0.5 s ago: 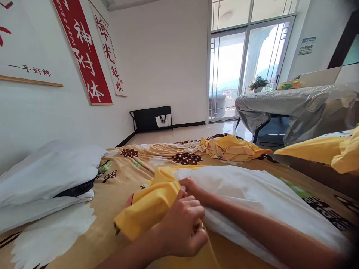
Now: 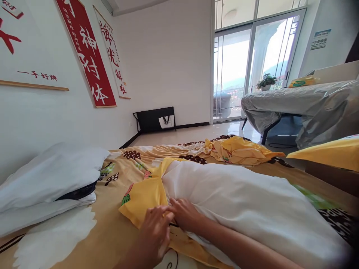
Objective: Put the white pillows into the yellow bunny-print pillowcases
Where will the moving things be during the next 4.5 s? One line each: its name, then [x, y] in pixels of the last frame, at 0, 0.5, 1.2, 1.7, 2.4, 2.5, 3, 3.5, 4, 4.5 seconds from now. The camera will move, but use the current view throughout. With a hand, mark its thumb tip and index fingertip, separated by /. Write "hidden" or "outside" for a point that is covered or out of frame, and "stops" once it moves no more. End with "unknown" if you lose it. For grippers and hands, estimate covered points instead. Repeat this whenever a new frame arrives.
white pillow: [244, 205] [241, 204] [234, 201] [230, 207] [237, 204] [235, 202] [226, 194] stops
yellow bunny-print pillowcase: [151, 198] [152, 202] [147, 208] [151, 213] [162, 205] [163, 207] [161, 210] [157, 212] [153, 217] [151, 213]
left hand: [164, 228]/[172, 223] [155, 221]/[155, 218] [155, 226]/[150, 233] [145, 221]/[140, 233] [144, 177]/[143, 176] [142, 179]/[142, 175] [134, 187]/[137, 188] [122, 186]/[130, 188] [132, 189]/[132, 190] [124, 196]/[124, 197]
right hand: [172, 213]/[171, 213] [174, 214]/[173, 214] [166, 212]/[168, 213] [172, 222]/[167, 222] [176, 220]/[175, 217] unknown

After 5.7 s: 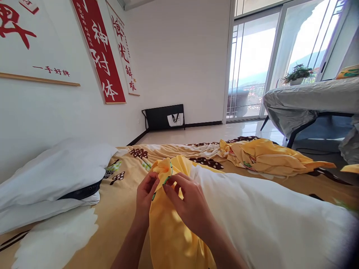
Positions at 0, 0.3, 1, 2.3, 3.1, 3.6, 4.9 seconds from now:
yellow bunny-print pillowcase: [171, 224] [174, 227] [176, 223] [167, 219] [166, 227] [166, 224] [165, 217]
left hand: [163, 182]/[161, 180] [170, 190]/[165, 183] [159, 182]/[157, 179] [149, 176]/[153, 174] [136, 177]/[140, 181] [142, 182]/[144, 183] [125, 173]/[127, 171]
right hand: [166, 183]/[164, 188] [168, 181]/[166, 183] [169, 177]/[171, 183] [163, 182]/[161, 185] [147, 175]/[149, 177] [148, 172]/[150, 177] [167, 218]/[186, 231]

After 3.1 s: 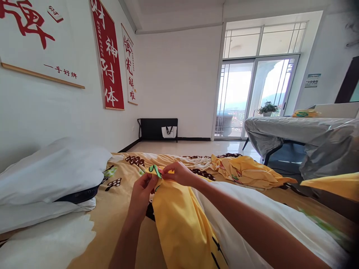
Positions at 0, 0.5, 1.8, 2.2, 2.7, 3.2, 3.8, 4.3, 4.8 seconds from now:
yellow bunny-print pillowcase: [181, 220] [180, 219] [179, 213] [176, 216] [178, 216] [189, 223] [192, 225] stops
left hand: [157, 176]/[158, 180] [160, 181]/[160, 183] [137, 175]/[139, 173] [133, 177]/[132, 179] [154, 186]/[154, 182] [167, 185]/[168, 179] [179, 191]/[177, 182] [183, 194]/[181, 191] [181, 196]/[181, 192]
right hand: [161, 177]/[161, 179] [162, 174]/[163, 179] [182, 211]/[198, 222] [185, 212]/[197, 221] [193, 228]/[207, 235] [179, 186]/[171, 187] [176, 183]/[178, 180] [179, 170]/[180, 173] [182, 179]/[180, 186]

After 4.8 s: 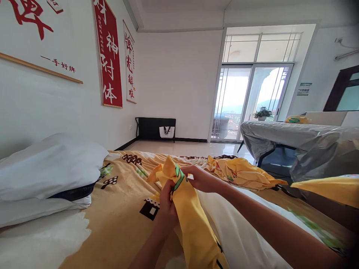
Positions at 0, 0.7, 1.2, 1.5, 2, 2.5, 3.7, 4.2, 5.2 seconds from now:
yellow bunny-print pillowcase: [192, 220] [192, 219] [188, 219] [189, 221] [189, 220] [186, 219] [184, 221] stops
right hand: [181, 178]/[179, 184] [185, 168]/[183, 175] [181, 174]/[179, 181] [179, 178]/[178, 182] [179, 183]/[181, 184] [178, 182]/[181, 183] [169, 162]/[171, 164] [170, 167]/[170, 169] [169, 175]/[171, 178]

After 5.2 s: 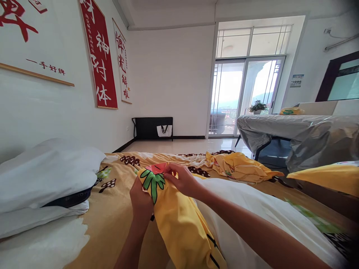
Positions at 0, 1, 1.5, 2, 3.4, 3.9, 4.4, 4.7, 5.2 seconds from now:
white pillow: [247, 217] [247, 217] [247, 217] [241, 218] [245, 219] [248, 218] [251, 217] [253, 216] [255, 220]
yellow bunny-print pillowcase: [181, 220] [176, 217] [170, 216] [165, 222] [161, 227] [173, 219] [183, 212] stops
right hand: [165, 175]/[167, 178] [178, 176]/[182, 178] [193, 207]/[183, 196] [201, 268]/[194, 261] [178, 246]/[173, 241] unknown

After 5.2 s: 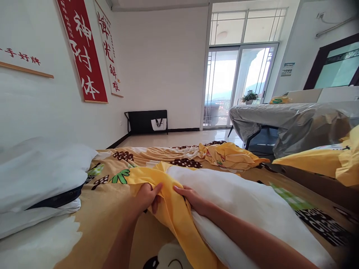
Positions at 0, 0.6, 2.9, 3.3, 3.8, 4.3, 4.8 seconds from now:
white pillow: [238, 205] [237, 210] [218, 218] [208, 212] [200, 208] [211, 196] [236, 209]
yellow bunny-print pillowcase: [173, 205] [158, 215] [147, 229] [147, 226] [130, 218] [162, 158] [173, 163]
left hand: [165, 183]/[157, 203] [109, 176]/[121, 178] [112, 195]/[109, 198] [146, 187]/[146, 181] [146, 180]/[147, 165] [141, 179]/[144, 174] [152, 186]/[156, 185]
right hand: [172, 186]/[170, 196] [177, 222]/[175, 219] unknown

